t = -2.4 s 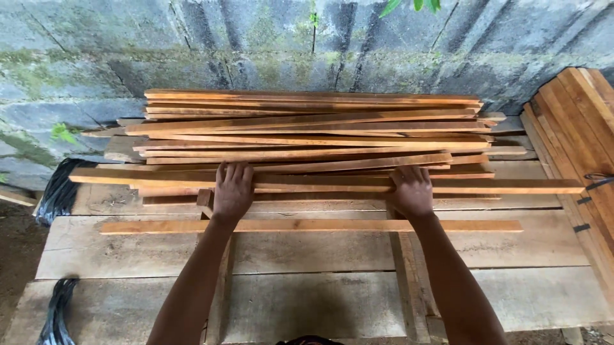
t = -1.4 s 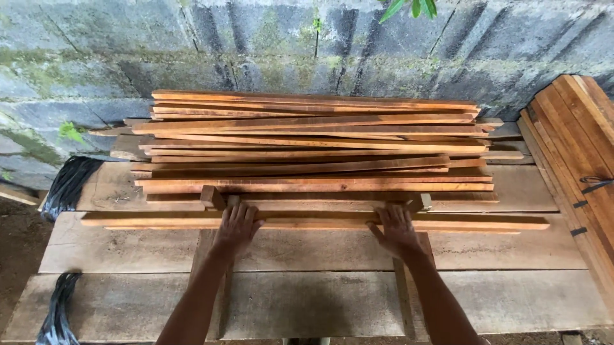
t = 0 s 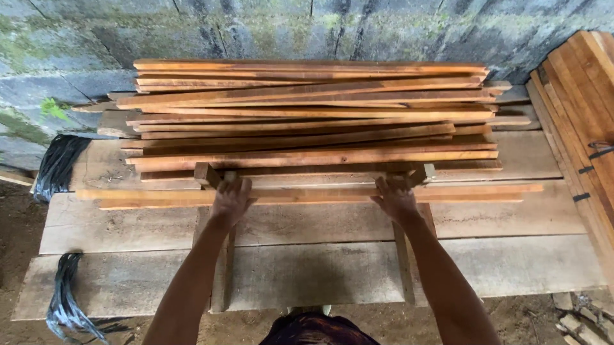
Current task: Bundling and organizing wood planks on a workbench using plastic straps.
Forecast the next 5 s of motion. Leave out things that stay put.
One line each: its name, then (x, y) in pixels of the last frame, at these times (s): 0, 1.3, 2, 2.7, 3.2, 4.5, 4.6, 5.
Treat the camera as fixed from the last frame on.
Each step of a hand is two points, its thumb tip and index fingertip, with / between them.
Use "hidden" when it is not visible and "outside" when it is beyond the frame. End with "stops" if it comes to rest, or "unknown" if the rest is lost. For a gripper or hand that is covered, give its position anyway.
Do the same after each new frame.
left hand: (254, 198)/(249, 182) (300, 208)/(297, 191) (255, 204)/(251, 193) (257, 207)/(244, 197) (271, 193)/(262, 199) (263, 149)/(256, 141) (264, 149)/(255, 140) (262, 154)/(253, 147)
right hand: (373, 197)/(378, 180) (333, 211)/(341, 189) (365, 205)/(369, 194) (366, 203)/(376, 198) (363, 199)/(376, 198) (356, 140)/(361, 128) (355, 139)/(360, 125) (354, 147)/(359, 137)

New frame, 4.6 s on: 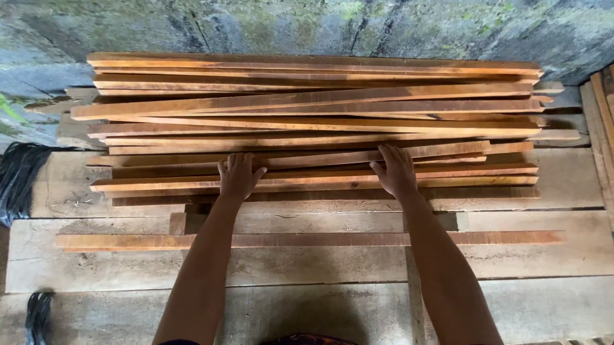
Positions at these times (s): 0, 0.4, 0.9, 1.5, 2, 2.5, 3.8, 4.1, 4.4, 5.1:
orange-brown wood slat: (303, 160) (306, 165) (311, 163) (317, 214) (312, 260) (313, 268) (313, 258) stops
left hand: (261, 171)/(250, 159) (259, 175)/(248, 165) (258, 174)/(241, 156) (264, 237)/(236, 221) (271, 276)/(247, 264) (267, 280)/(252, 260) (313, 269)/(316, 237) (285, 256)/(291, 228) (256, 265)/(243, 234) (259, 269)/(246, 240)
right hand: (372, 163)/(380, 145) (369, 168)/(376, 158) (390, 170)/(389, 151) (389, 229)/(403, 207) (381, 272)/(393, 254) (376, 279)/(381, 261) (328, 271)/(327, 240) (349, 264)/(352, 232) (381, 268)/(389, 233) (374, 257)/(385, 240)

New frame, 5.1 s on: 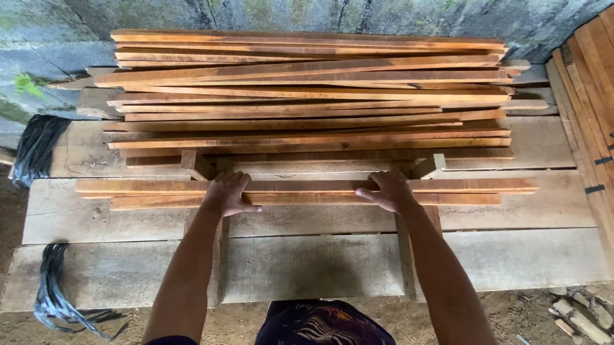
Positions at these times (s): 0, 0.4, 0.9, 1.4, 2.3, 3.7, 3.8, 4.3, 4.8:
long orange wood slat: (310, 141) (310, 141) (310, 141) (310, 141) (310, 141) (313, 129) (316, 123) (307, 142) (310, 197)
left hand: (258, 210)/(246, 183) (260, 190)/(249, 183) (261, 175)/(251, 180) (253, 179)/(251, 185) (256, 132)/(256, 132) (267, 132)/(263, 119) (266, 133)/(262, 116) (264, 150)/(243, 130) (258, 202)/(244, 193)
right hand: (359, 194)/(370, 183) (358, 194)/(371, 185) (356, 194)/(373, 190) (361, 178)/(380, 194) (371, 134)/(375, 132) (363, 129)/(365, 120) (368, 130)/(373, 118) (379, 148)/(400, 133) (389, 201)/(397, 183)

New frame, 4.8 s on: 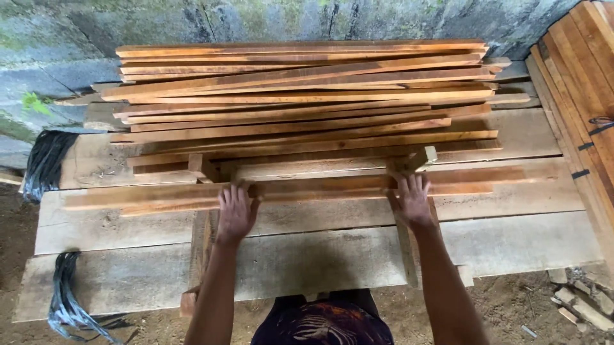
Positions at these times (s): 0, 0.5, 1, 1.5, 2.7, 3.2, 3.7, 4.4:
left hand: (261, 197)/(247, 190) (262, 212)/(255, 197) (251, 208)/(254, 192) (250, 206)/(250, 185) (254, 210)/(246, 195) (252, 203)/(250, 180) (265, 192)/(259, 179) (262, 174)/(255, 183)
right hand: (385, 190)/(391, 172) (378, 202)/(382, 190) (384, 197)/(381, 189) (383, 197)/(382, 186) (374, 200)/(380, 187) (373, 196)/(380, 177) (365, 200)/(373, 170) (354, 170)/(367, 183)

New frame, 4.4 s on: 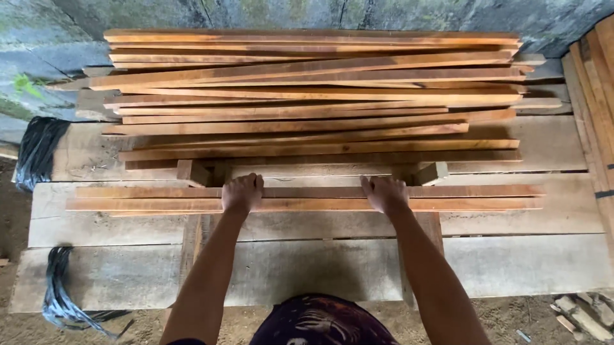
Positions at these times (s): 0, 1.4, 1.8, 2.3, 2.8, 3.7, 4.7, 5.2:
slightly bowed brown wood slat: (301, 68) (301, 68) (301, 68) (301, 68) (301, 68) (313, 81) (313, 119) (325, 167)
left hand: (261, 180)/(254, 188) (282, 185)/(275, 194) (280, 168)/(273, 178) (259, 133)/(257, 129) (260, 108)/(260, 91) (268, 97)/(255, 77) (239, 115)/(237, 108) (275, 177)/(255, 161)
right hand: (360, 182)/(373, 195) (335, 180)/(348, 194) (341, 168)/(349, 177) (362, 132)/(362, 124) (362, 103)/(365, 88) (356, 86)/(365, 72) (385, 124)/(387, 117) (400, 165)/(397, 162)

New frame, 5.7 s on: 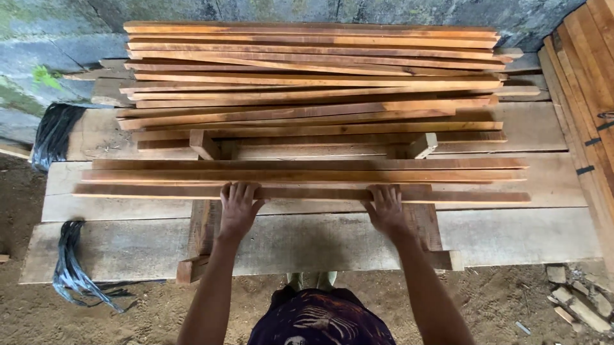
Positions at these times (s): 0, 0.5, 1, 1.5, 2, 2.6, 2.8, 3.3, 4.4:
left hand: (269, 201)/(259, 186) (263, 206)/(258, 191) (255, 201)/(254, 196) (253, 199)/(253, 190) (256, 198)/(254, 191) (256, 195)/(255, 193) (279, 199)/(280, 186) (305, 203)/(308, 164) (287, 178)/(281, 162)
right hand: (362, 202)/(368, 188) (359, 206)/(361, 190) (366, 198)/(369, 194) (368, 195)/(369, 192) (363, 198)/(365, 191) (366, 196)/(367, 189) (354, 197)/(358, 184) (335, 200)/(329, 162) (340, 185)/(351, 164)

